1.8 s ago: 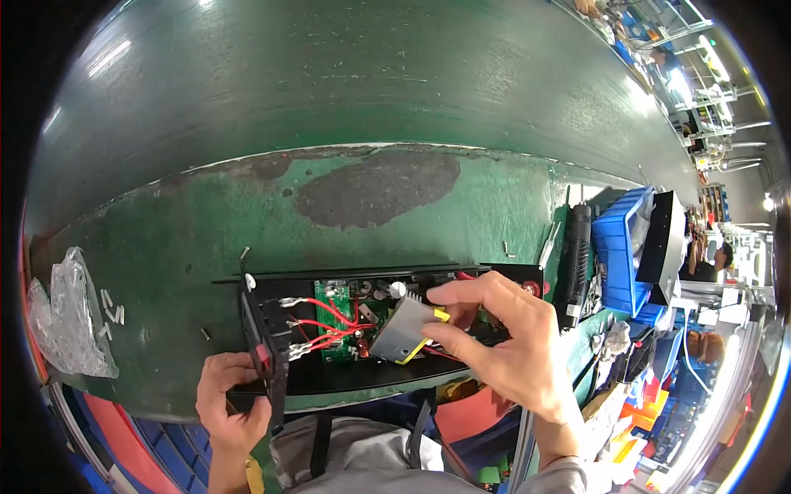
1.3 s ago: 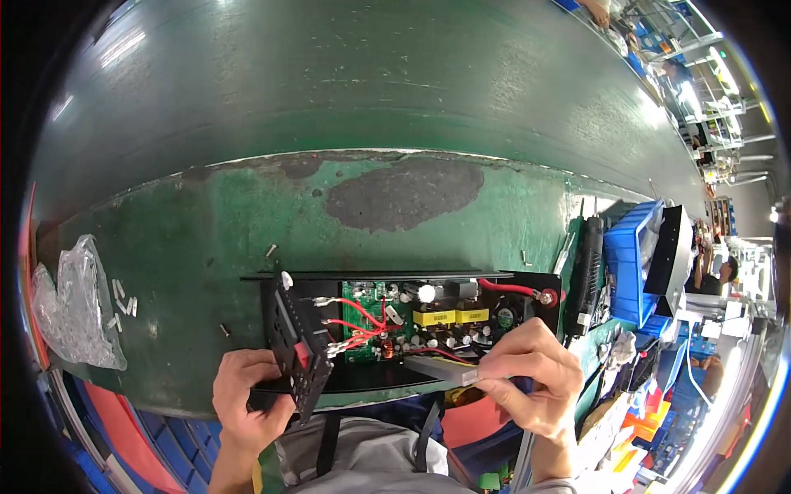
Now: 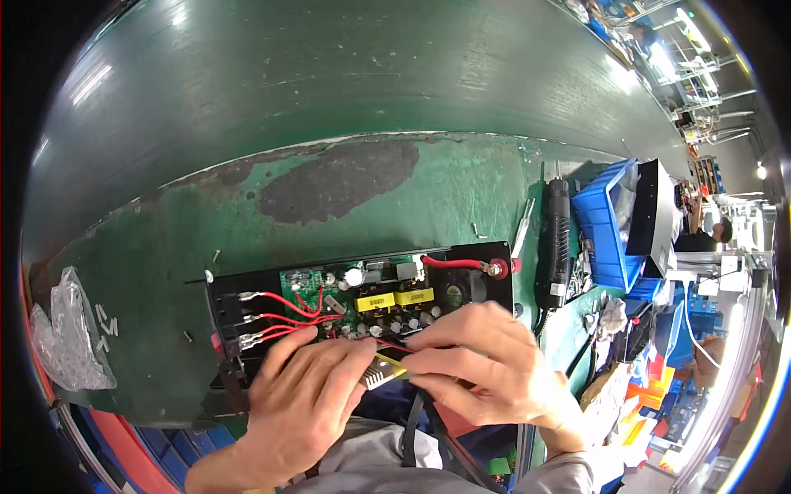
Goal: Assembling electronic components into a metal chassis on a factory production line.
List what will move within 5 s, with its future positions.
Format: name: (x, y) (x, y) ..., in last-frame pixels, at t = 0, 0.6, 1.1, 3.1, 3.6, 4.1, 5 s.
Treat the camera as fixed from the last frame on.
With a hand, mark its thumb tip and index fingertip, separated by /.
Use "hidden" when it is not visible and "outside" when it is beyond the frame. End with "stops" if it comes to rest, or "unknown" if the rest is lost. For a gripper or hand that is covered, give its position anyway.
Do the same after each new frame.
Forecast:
aluminium heat sink with yellow tape: (381, 370) (368, 355) (354, 350) (360, 371) (384, 372) (400, 367) (412, 348)
left hand: (349, 384)/(365, 340) (349, 369)/(354, 322) (330, 361)/(341, 316) (323, 371)/(350, 342) (349, 381)/(369, 352) (380, 387)/(397, 356) (393, 371)/(394, 352)
right hand: (418, 384)/(410, 361) (450, 354)/(440, 332) (440, 336)/(434, 318) (389, 335)/(398, 318) (416, 354)/(418, 335) (446, 348)/(441, 329) (453, 343)/(442, 315)

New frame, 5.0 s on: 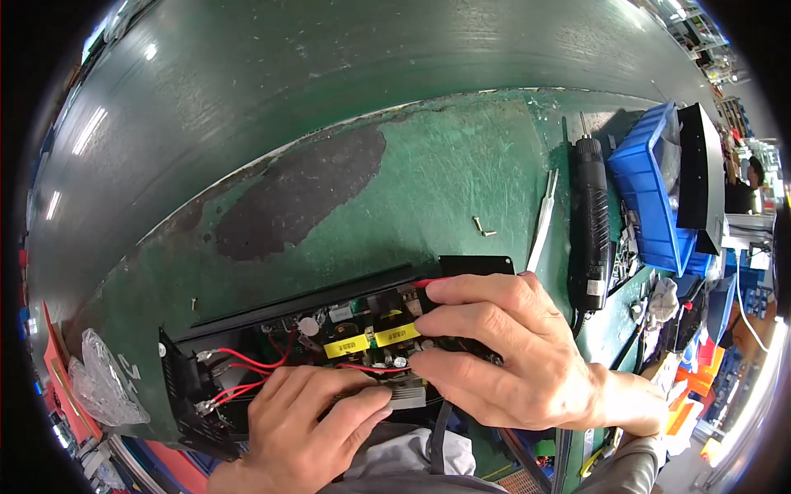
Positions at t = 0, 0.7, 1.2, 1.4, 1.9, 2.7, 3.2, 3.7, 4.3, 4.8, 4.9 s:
black metal chassis with circuit board: (334, 350) (333, 351) (329, 361) (329, 363) (333, 364) (339, 346) (311, 349) (329, 340) (317, 344) (319, 344) (325, 348)
aluminium heat sink with yellow tape: (398, 393) (385, 395) (383, 397) (383, 399) (392, 394) (401, 379) (373, 383) (383, 375) (377, 378) stops
end panel with fan and red and black terminals: (480, 272) (489, 313) (499, 309) (499, 309) (505, 310) (517, 285) (467, 298) (488, 297) (455, 322) (464, 310) (466, 317)
left hand: (384, 412)/(379, 396) (333, 430)/(322, 412) (345, 444)/(338, 421) (343, 447)/(339, 424) (355, 439)/(347, 422) (307, 430)/(285, 409) (294, 413)/(289, 401) (293, 416)/(289, 403) stops
right hand: (450, 385)/(430, 357) (470, 450)/(434, 435) (452, 435)/(432, 398) (451, 427)/(432, 395) (445, 418)/(426, 385) (509, 339)/(531, 278) (439, 353)/(448, 314) (491, 362)/(468, 281) (412, 408)/(432, 298) (457, 320)/(448, 257) (445, 329)/(454, 271)

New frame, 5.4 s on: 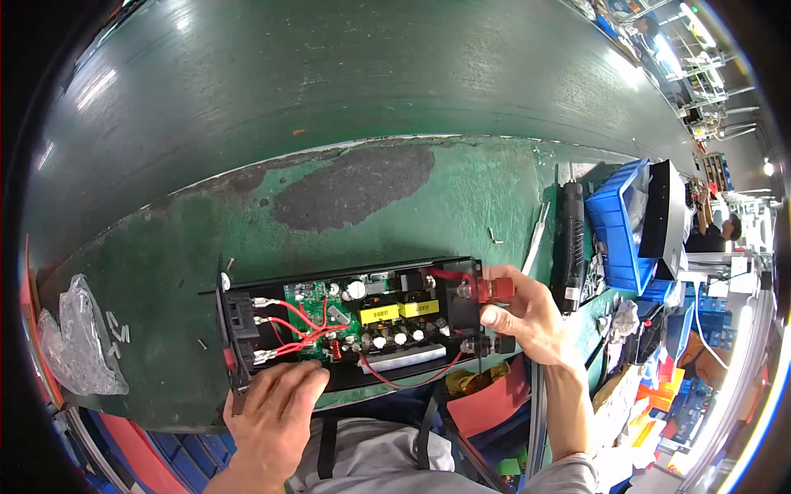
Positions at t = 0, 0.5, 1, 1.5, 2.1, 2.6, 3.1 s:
black metal chassis with circuit board: (358, 324) (351, 330) (354, 323) (346, 329) (339, 327) (325, 325) (336, 309)
aluminium heat sink with yellow tape: (404, 358) (399, 362) (387, 364) (376, 364) (375, 364) (348, 364) (362, 351)
end panel with fan and red and black terminals: (476, 314) (472, 329) (452, 330) (454, 326) (459, 321) (412, 314) (433, 284)
left hand: (306, 393)/(314, 376) (306, 403)/(315, 382) (300, 394)/(320, 377) (308, 403)/(323, 378) (308, 399)/(316, 373) (305, 390)/(304, 370) (316, 377)/(313, 365)
right hand: (473, 314)/(474, 276) (478, 292)/(477, 294) (482, 305)/(483, 300) (459, 296)/(444, 286) (471, 278)/(450, 268) (452, 272)/(449, 292) (492, 230)/(498, 214)

